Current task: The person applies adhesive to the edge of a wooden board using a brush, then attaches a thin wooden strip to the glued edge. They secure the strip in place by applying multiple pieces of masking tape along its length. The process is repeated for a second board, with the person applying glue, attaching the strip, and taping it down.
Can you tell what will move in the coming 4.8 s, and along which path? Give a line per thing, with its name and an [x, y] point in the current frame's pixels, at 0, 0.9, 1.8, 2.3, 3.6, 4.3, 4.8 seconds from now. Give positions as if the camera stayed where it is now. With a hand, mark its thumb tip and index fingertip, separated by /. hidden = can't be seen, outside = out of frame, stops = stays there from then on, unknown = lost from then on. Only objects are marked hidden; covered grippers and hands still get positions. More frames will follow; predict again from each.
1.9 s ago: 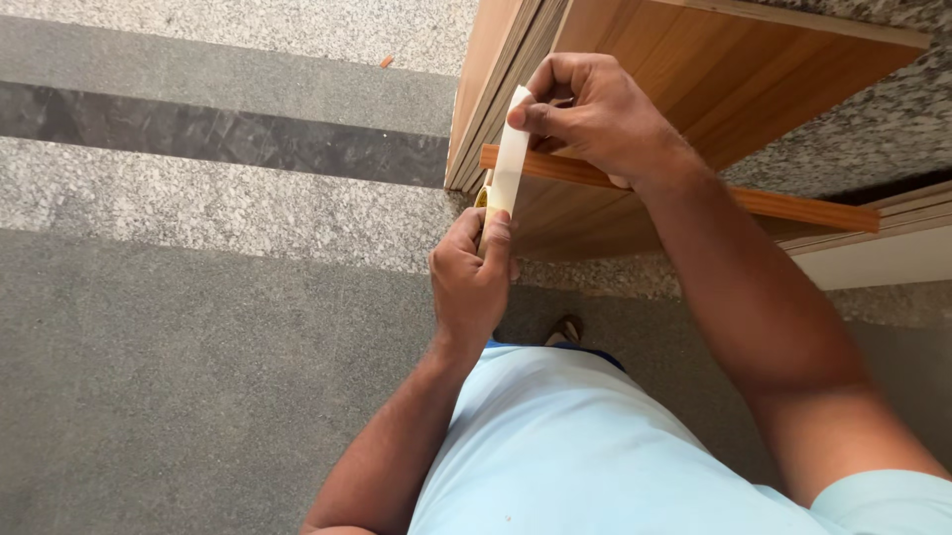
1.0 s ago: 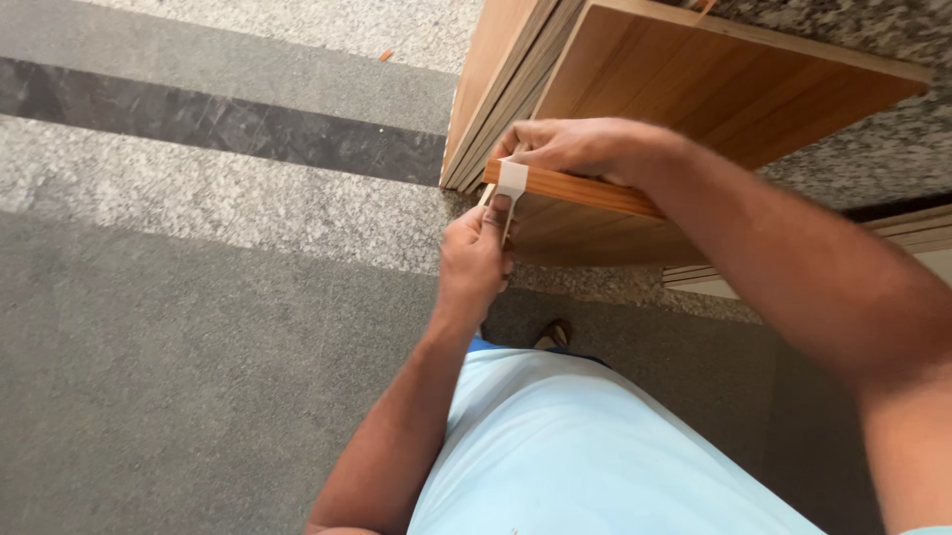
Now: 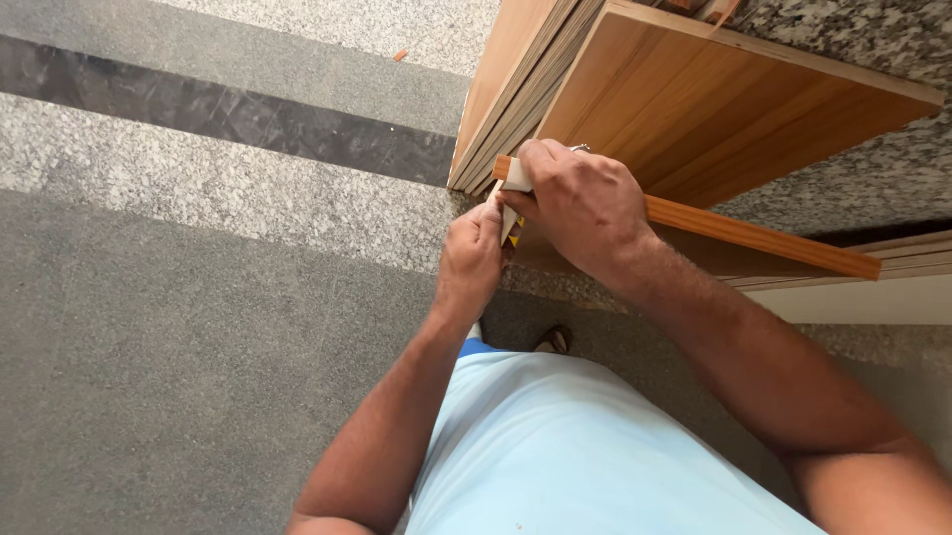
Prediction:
masking tape roll: [507, 221] [542, 254] [551, 253] [548, 262] [637, 285] [613, 270] [607, 275]
wooden board with orange edge strip: [647, 245] [640, 263] [633, 250] [629, 263] [663, 257] [662, 268] [662, 268]
left hand: [491, 201]/[514, 232] [559, 249]/[563, 275] [556, 220]/[563, 253] [549, 226]/[559, 259] [649, 296]/[640, 307] [620, 270]/[626, 293] [614, 247]/[614, 273]
right hand: [506, 201]/[543, 170] [580, 148]/[589, 159] [557, 177]/[567, 187] [552, 224]/[570, 208] [639, 241]/[650, 242] [642, 186]/[648, 188] [622, 180]/[611, 204]

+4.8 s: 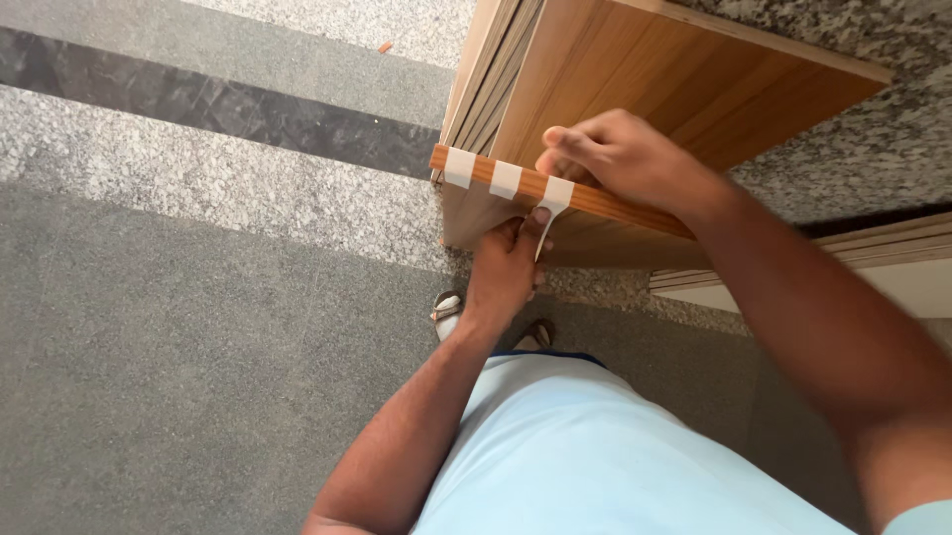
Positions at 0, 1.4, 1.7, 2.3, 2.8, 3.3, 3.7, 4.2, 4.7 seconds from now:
masking tape roll: [537, 241] [512, 281] [546, 340] [605, 286] [602, 271] [592, 278] [587, 284] [596, 278] [638, 285]
wooden board with orange edge strip: [588, 233] [576, 267] [573, 268] [605, 255] [628, 265] [607, 257] [610, 261] [608, 253] [607, 251]
left hand: [541, 211]/[547, 240] [538, 234]/[522, 262] [568, 333]/[565, 336] [625, 311]/[621, 318] [609, 273]/[621, 297] [599, 243]/[600, 280] [593, 244]/[594, 285] [589, 260]/[607, 284] [653, 318]/[667, 305]
right hand: [545, 140]/[545, 171] [534, 227]/[576, 198] [535, 235]/[573, 194] [629, 260]/[628, 248] [638, 197]/[641, 191] [595, 207]/[583, 216] [611, 230]/[602, 244] [592, 241]/[632, 210] [681, 291]/[693, 219]

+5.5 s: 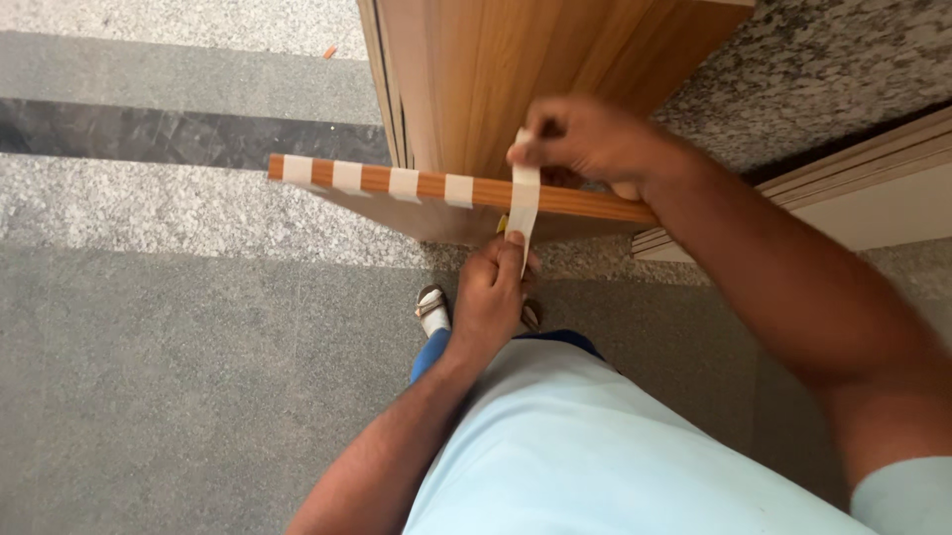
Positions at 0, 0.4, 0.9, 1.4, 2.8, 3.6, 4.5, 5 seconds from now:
masking tape roll: [515, 239] [520, 244] [522, 243] [543, 250] [595, 223] [583, 227] [598, 233] [589, 221]
wooden board with orange edge strip: [476, 218] [476, 218] [480, 205] [495, 190] [527, 187] [519, 190] [525, 197] [517, 198]
left hand: [516, 231]/[534, 267] [518, 215]/[532, 254] [507, 213]/[534, 238] [565, 271]/[574, 263] [632, 266]/[618, 248] [620, 265]/[608, 244] [613, 224]/[625, 253] [592, 208]/[606, 241]
right hand: [515, 153]/[529, 150] [501, 190]/[487, 171] [513, 207]/[549, 177] [572, 182]/[578, 145] [628, 221]/[627, 205] [619, 234]/[618, 216] [620, 135]/[621, 138] [601, 150]/[588, 139]

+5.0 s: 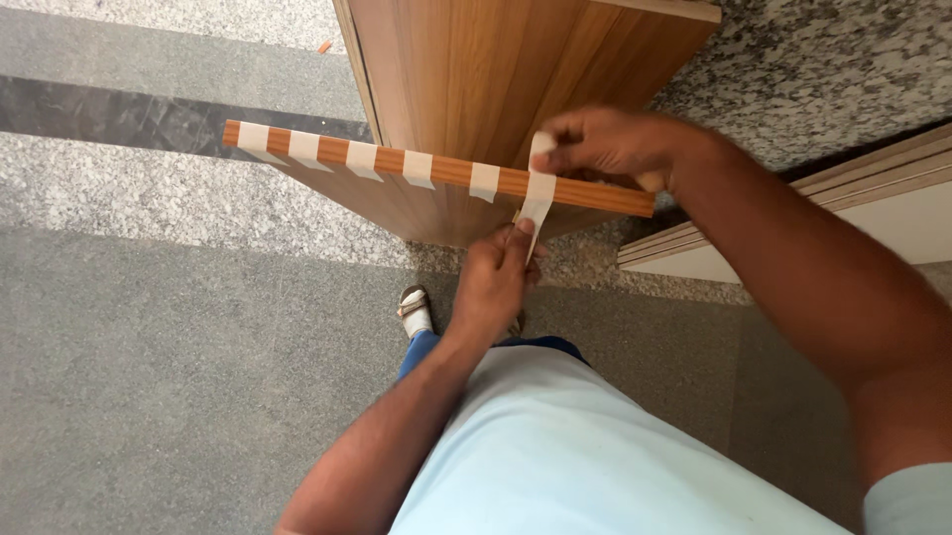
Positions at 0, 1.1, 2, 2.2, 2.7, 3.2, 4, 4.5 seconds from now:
masking tape roll: [525, 236] [529, 242] [562, 243] [565, 246] [561, 260] [562, 269] [605, 288] [581, 262]
wooden board with orange edge strip: [451, 208] [463, 209] [469, 218] [469, 218] [469, 218] [467, 226] [473, 232] [464, 228]
left hand: [526, 223]/[543, 257] [517, 225]/[538, 248] [578, 244]/[586, 278] [572, 244]/[586, 276] [564, 226]/[568, 273] [556, 235]/[571, 271] [625, 307]/[626, 322] [598, 270]/[608, 300]
right hand: [537, 163]/[532, 151] [527, 218]/[564, 185] [596, 147]/[594, 157] [588, 161]/[597, 158] [555, 187]/[531, 170] [560, 236]/[587, 200] [623, 261]/[628, 254] [604, 176]/[616, 175]

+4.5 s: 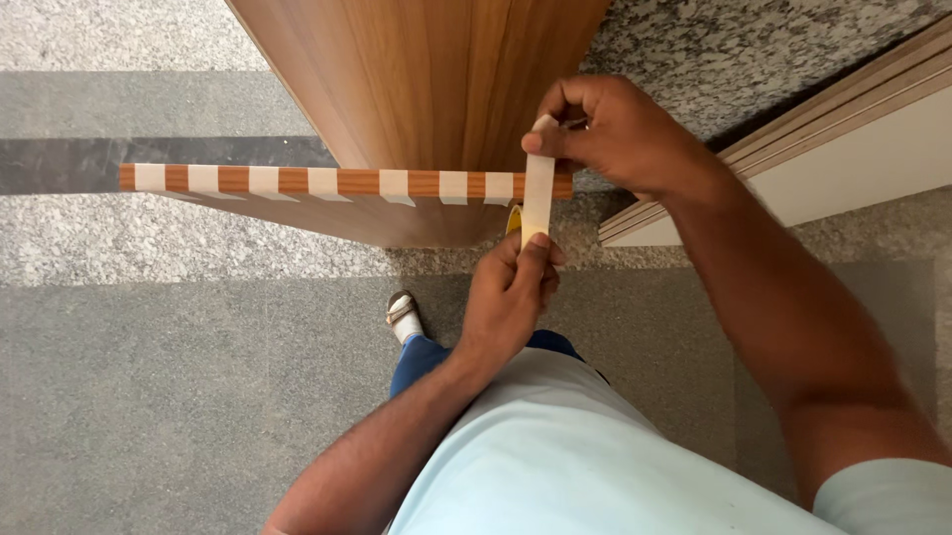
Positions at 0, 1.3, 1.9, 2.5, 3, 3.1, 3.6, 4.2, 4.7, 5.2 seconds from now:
masking tape roll: [525, 233] [527, 261] [538, 300] [275, 269] [60, 176] [6, 151] outside outside outside outside
wooden board with orange edge strip: [399, 215] [401, 227] [406, 218] [407, 219] [309, 230] [262, 233] [40, 104] outside outside outside
left hand: [542, 239]/[559, 269] [523, 214]/[541, 248] [534, 249]/[549, 262] [285, 241]/[297, 243] [148, 165]/[120, 145] [96, 149]/[70, 120] outside outside outside outside
right hand: [531, 141]/[546, 140] [523, 208]/[524, 177] [518, 205]/[526, 186] [518, 195]/[523, 173] [473, 212]/[474, 203] [439, 209]/[437, 197] [283, 168]/[314, 167] [77, 52]/[129, 85] [128, 3]/[166, 73] outside/[141, 38]

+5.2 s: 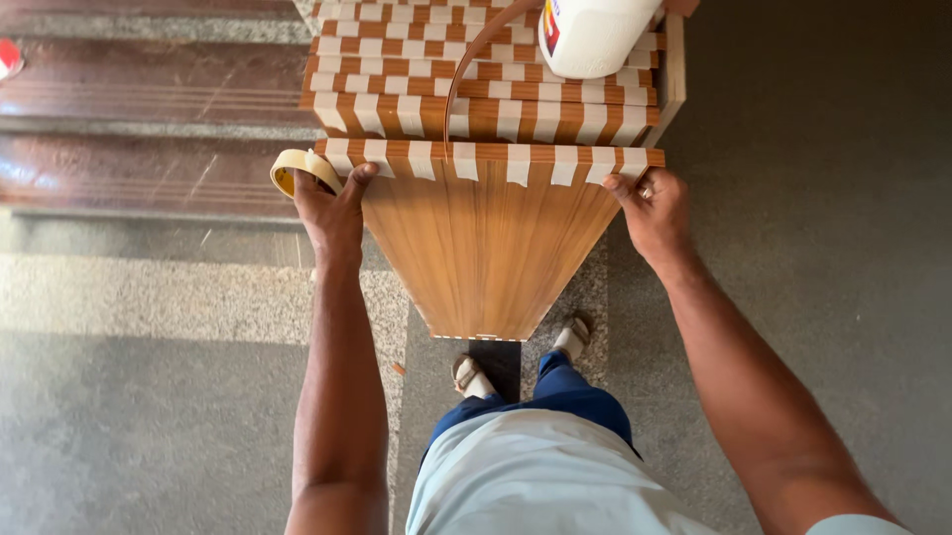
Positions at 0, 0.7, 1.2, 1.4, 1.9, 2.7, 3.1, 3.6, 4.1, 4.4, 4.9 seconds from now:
masking tape roll: [305, 174] [286, 149] [295, 159] [297, 158] [337, 191] [786, 93] outside outside outside outside outside
wooden board with orange edge strip: [486, 241] [469, 216] [472, 213] [474, 211] [484, 212] [610, 138] stops
wooden board with bare plywood edge: [671, 89] [671, 89] [671, 89] [671, 89] [671, 89] [671, 89] outside outside outside outside [703, 15]
left hand: [381, 157]/[327, 138] [366, 145]/[326, 139] [369, 142]/[328, 139] [368, 144]/[332, 145] [392, 176]/[388, 175] [791, 85]/[767, 103] [735, 47]/[685, 20] [707, 23]/[678, 0] [744, 14]/[719, 1] [743, 18]/[719, 11] outside
right hand: [603, 176]/[616, 194] [603, 161]/[625, 191] [599, 151]/[632, 179] [601, 152]/[631, 178] [616, 176]/[625, 176] [774, 97]/[759, 77] outside outside outside outside outside

